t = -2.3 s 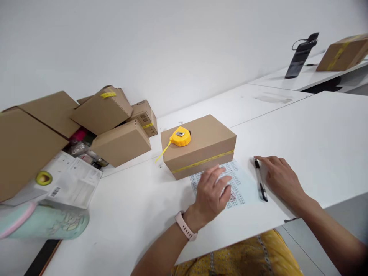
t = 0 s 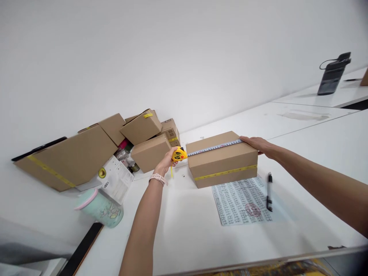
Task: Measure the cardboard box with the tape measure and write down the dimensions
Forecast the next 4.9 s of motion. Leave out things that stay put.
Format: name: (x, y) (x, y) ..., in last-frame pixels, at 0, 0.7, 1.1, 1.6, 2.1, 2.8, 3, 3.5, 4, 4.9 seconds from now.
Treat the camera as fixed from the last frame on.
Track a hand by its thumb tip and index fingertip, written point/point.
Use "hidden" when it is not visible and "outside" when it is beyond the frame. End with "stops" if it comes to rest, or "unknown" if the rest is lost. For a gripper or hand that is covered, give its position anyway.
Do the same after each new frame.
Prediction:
yellow tape measure: (179, 155) (176, 158) (176, 158) (175, 161) (181, 170) (232, 183) (236, 184) (244, 188) (197, 195) (194, 167)
cardboard box with yellow tape stripe: (222, 158) (222, 158) (222, 158) (222, 158) (222, 158) (222, 158) (222, 158) (222, 158) (222, 158) (218, 145)
right hand: (239, 137)/(244, 145) (239, 138)/(243, 145) (239, 137)/(243, 145) (238, 137)/(242, 145) (237, 128)/(243, 133) (215, 134)/(213, 136) (214, 135)/(211, 136) (213, 138)/(211, 139) (256, 126)/(250, 127) (228, 121)/(229, 127)

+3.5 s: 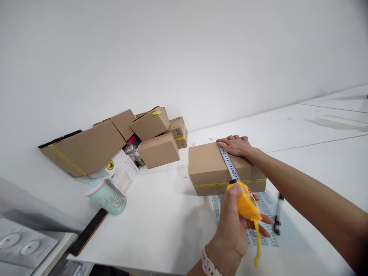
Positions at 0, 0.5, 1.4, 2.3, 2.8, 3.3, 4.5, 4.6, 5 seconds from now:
yellow tape measure: (246, 202) (192, 202) (193, 172) (229, 194) (235, 202) (234, 203) (224, 220) (229, 213) (227, 196)
cardboard box with yellow tape stripe: (227, 167) (227, 167) (224, 150) (222, 146) (222, 147) (223, 147) (222, 161) stops
black and clear pen: (278, 214) (278, 214) (278, 214) (278, 214) (278, 214) (278, 214) (278, 214) (278, 214) (284, 219)
left hand: (238, 184)/(248, 191) (197, 199)/(189, 187) (197, 167)/(193, 161) (232, 187)/(232, 184) (239, 196)/(238, 191) (238, 199)/(234, 189) (234, 240)/(219, 196) (238, 230)/(224, 191) (228, 204)/(229, 187)
right hand: (219, 142)/(217, 142) (271, 134)/(264, 134) (237, 125)/(238, 132) (233, 127)/(221, 125) (232, 127)/(222, 128) (231, 127)/(222, 127) (246, 202)/(242, 202) (247, 201)/(242, 199) (275, 197)/(272, 194)

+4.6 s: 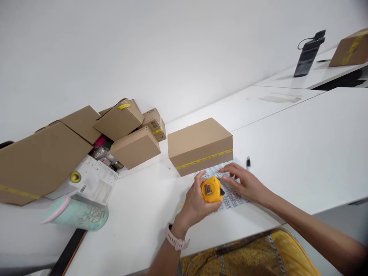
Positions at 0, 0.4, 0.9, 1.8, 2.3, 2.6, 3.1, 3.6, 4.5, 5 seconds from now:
yellow tape measure: (212, 190) (208, 175) stops
black and clear pen: (248, 164) (251, 180) (278, 179) (260, 166) stops
left hand: (220, 202)/(205, 172) (210, 182)/(209, 168) (258, 222)/(249, 196) stops
right hand: (224, 175)/(220, 174) (244, 166)/(242, 164) (268, 172)/(272, 169) (243, 176)/(252, 183) (244, 179)/(252, 185) stops

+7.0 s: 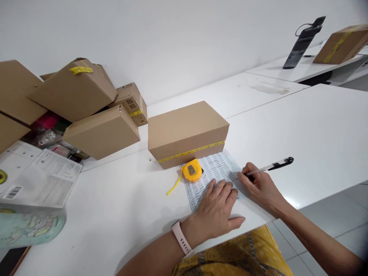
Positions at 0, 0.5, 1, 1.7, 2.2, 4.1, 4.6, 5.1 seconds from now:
yellow tape measure: (192, 171) (192, 171) (192, 171) (192, 171) (196, 169) (134, 137) (129, 143) (222, 201)
black and clear pen: (265, 169) (264, 169) (264, 168) (262, 180) (251, 177) stops
left hand: (246, 220)/(238, 191) (246, 221)/(237, 191) (246, 220)/(237, 191) (245, 218)/(239, 192) (204, 177)/(194, 159) unknown
right hand: (238, 174)/(245, 179) (238, 173)/(245, 179) (239, 173)/(245, 179) (257, 167)/(245, 161) (265, 162)/(257, 152) (206, 111)/(209, 119) (210, 102)/(214, 110) (183, 103)/(190, 110)

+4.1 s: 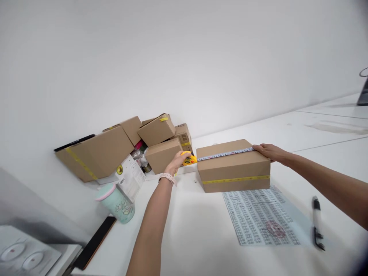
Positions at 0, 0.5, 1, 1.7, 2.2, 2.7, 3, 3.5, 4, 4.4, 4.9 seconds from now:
yellow tape measure: (189, 159) (189, 162) (275, 224) (254, 199) (238, 200) (199, 180) (203, 177) (276, 243) (277, 245) (279, 250) outside
cardboard box with yellow tape stripe: (233, 165) (233, 165) (233, 165) (233, 165) (233, 165) (234, 165) (237, 161) (238, 161) (238, 163) (237, 164) (238, 187)
right hand: (252, 146)/(255, 152) (256, 139)/(260, 145) (231, 138)/(237, 144) (229, 142)/(226, 143) (244, 129)/(238, 128) (264, 147)/(259, 143) (259, 137)/(261, 138) (258, 137)/(246, 133) (256, 140)/(238, 139) (256, 140)/(239, 139) (281, 198)/(268, 185)

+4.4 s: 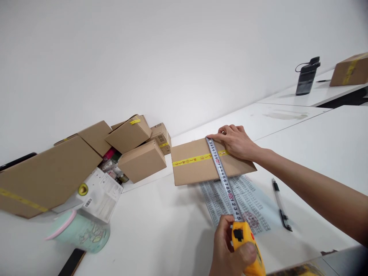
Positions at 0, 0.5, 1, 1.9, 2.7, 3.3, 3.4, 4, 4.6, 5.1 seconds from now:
yellow tape measure: (246, 247) outside outside (206, 182) (197, 162) stops
cardboard box with yellow tape stripe: (212, 160) (213, 184) (204, 166) stops
black and clear pen: (281, 205) (281, 205) (281, 205) (281, 205) (281, 205) (313, 211) (312, 207) (295, 198) (289, 194) (289, 193)
right hand: (222, 137)/(208, 138) (245, 193)/(234, 182) (348, 241)/(335, 217) (274, 225)/(271, 214) (276, 190)/(285, 188) (280, 192)/(282, 190) (274, 186)/(275, 195) (256, 191)/(264, 199) (256, 197)/(272, 205) (256, 198)/(272, 206)

